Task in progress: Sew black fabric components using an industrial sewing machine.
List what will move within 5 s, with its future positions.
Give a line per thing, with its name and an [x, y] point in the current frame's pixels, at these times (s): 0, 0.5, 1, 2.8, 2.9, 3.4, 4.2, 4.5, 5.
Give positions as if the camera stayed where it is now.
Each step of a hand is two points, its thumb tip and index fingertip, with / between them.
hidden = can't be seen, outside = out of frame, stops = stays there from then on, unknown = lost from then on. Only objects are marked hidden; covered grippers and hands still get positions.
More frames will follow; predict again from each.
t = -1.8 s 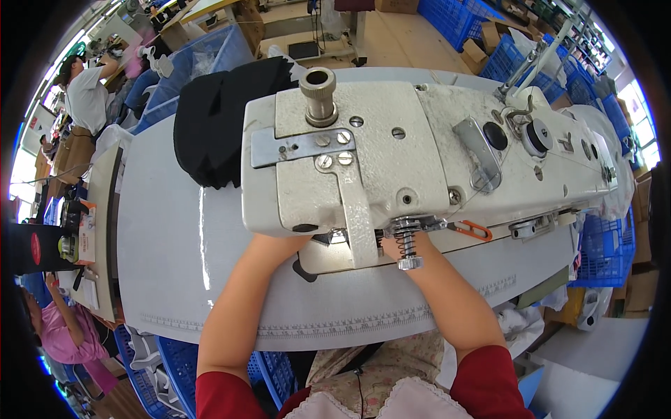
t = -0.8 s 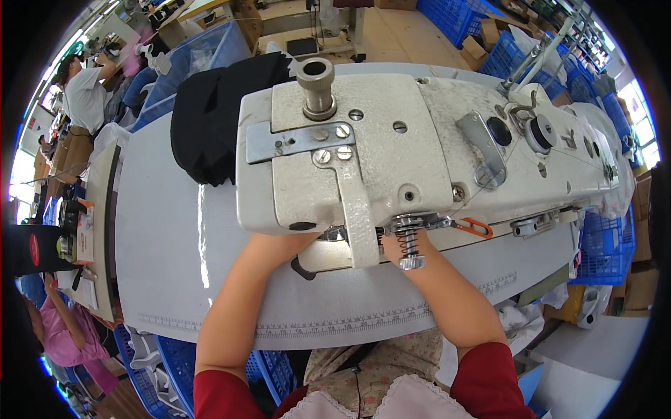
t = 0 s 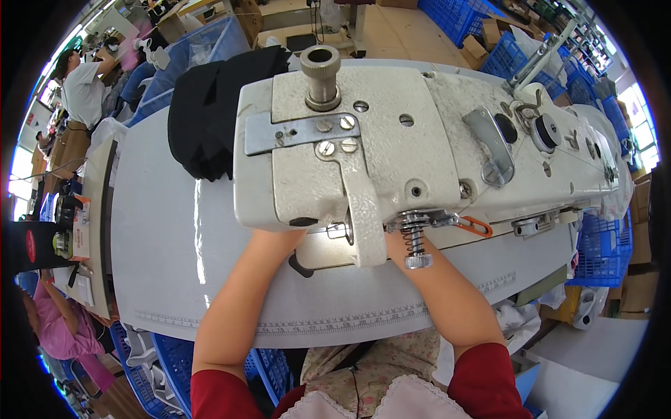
black U-shaped fabric piece: [213, 115] [213, 115] [213, 115] [213, 115] [213, 121] [208, 94] [301, 67] [317, 232] [317, 232]
left hand: [317, 205]/[309, 172] [314, 205]/[312, 186] [312, 201]/[310, 180] [175, 144]/[157, 144] [192, 131]/[172, 131] [195, 115]/[186, 107] [296, 168]/[294, 147] [312, 204]/[306, 172] [318, 209]/[313, 180]
right hand: [355, 214]/[351, 202] [364, 212]/[359, 202] [360, 211]/[351, 201] [363, 171]/[367, 139] [364, 177]/[368, 146] [358, 152]/[359, 127] [372, 187]/[366, 167] [362, 205]/[355, 185] [373, 202]/[365, 187]

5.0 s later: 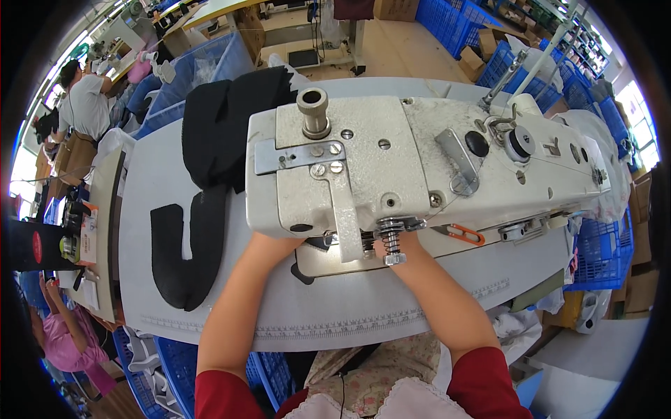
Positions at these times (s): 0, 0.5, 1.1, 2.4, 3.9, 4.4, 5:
black U-shaped fabric piece: [317, 243] [323, 244] [324, 243] hidden [256, 174] [185, 273] [185, 269]
left hand: [318, 222]/[312, 195] [325, 218]/[323, 195] [326, 220]/[324, 199] [320, 212]/[312, 184] [308, 205]/[309, 192] [168, 281]/[161, 274] [215, 141]/[188, 146]
right hand: [369, 215]/[361, 201] [358, 216]/[355, 203] [363, 209]/[369, 184] [369, 203]/[372, 186] [366, 205]/[363, 190] [366, 217]/[361, 194] [382, 218]/[378, 196]

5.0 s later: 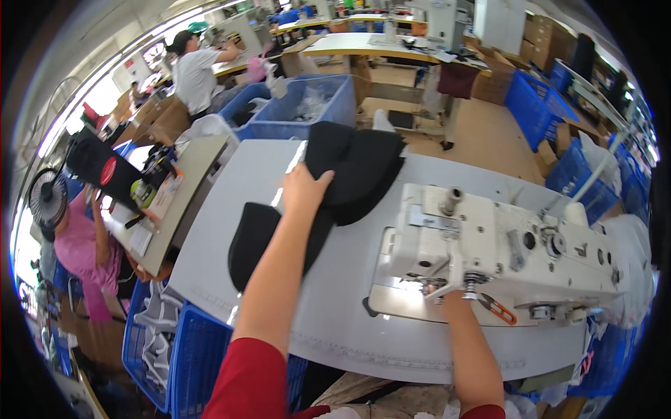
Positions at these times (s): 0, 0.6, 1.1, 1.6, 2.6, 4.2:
black U-shaped fabric piece: [351, 178] [345, 171] [397, 131] [393, 194] [382, 289] hidden
left hand: [328, 175]/[300, 168] [331, 176]/[310, 164] [384, 165]/[387, 160] [393, 249]/[399, 229] [385, 269]/[392, 250] [389, 269]/[397, 240]
right hand: [437, 285]/[441, 265] [449, 283]/[452, 264] [451, 268]/[462, 252] [446, 271]/[457, 256] [427, 286]/[436, 270] unknown

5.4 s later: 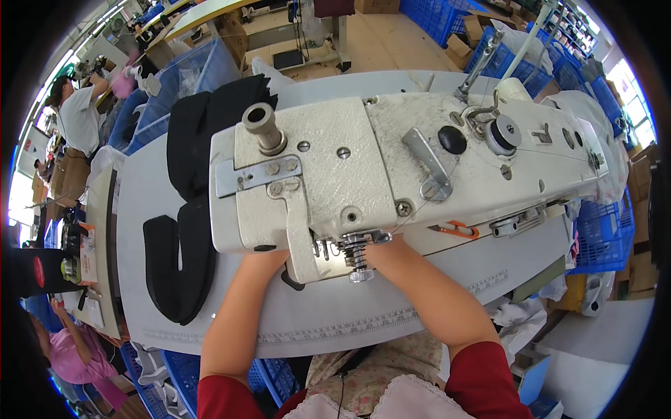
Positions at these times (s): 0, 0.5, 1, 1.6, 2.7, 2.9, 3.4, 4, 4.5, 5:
black U-shaped fabric piece: hidden hidden [240, 188] [172, 278] [181, 283] stops
black U-shaped fabric piece: [199, 141] [199, 141] [199, 141] [199, 141] [199, 141] [209, 148] [211, 113] [356, 92] [288, 91] hidden
left hand: [297, 215]/[290, 191] [301, 220]/[295, 194] [266, 218]/[261, 200] [154, 292]/[151, 285] [153, 212]/[133, 200] [185, 158]/[166, 162] [194, 132]/[182, 136] [283, 129]/[280, 137] [292, 143]/[285, 145] [289, 185]/[281, 181]

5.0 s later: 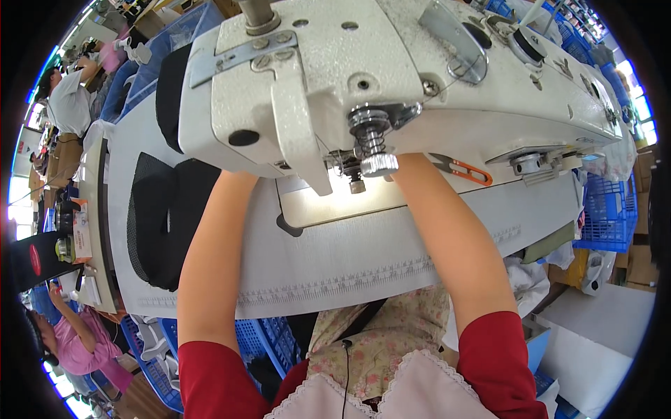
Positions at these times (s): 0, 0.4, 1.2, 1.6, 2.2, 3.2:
left hand: [285, 125]/[278, 123] [276, 146]/[268, 137] [296, 183]/[285, 164] [300, 183]/[287, 165] [307, 174]/[303, 156] [305, 168]/[303, 145]
right hand: [363, 153]/[369, 137] [358, 165]/[363, 149] [355, 177]/[362, 162] [350, 168]/[359, 161] [358, 163]/[352, 154] [353, 172]/[357, 172]

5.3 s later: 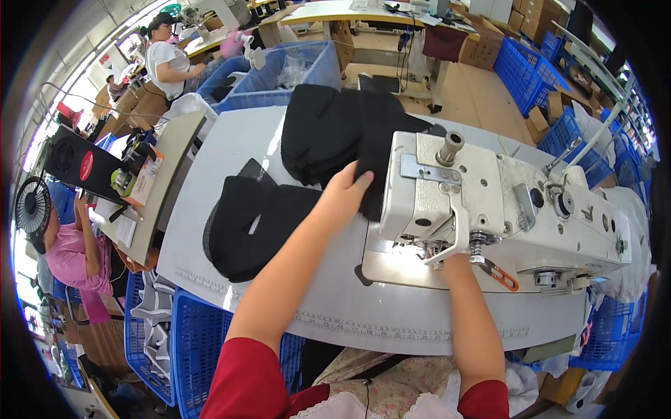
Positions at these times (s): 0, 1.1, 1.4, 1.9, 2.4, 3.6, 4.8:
black U-shaped fabric piece: [377, 147] [347, 142] [241, 208] [250, 236] stops
left hand: [368, 173]/[374, 167] [336, 146]/[334, 153] [214, 198]/[215, 186] [352, 206]/[345, 186] [414, 173]/[410, 166] [390, 238]/[396, 222] [392, 246]/[404, 214]

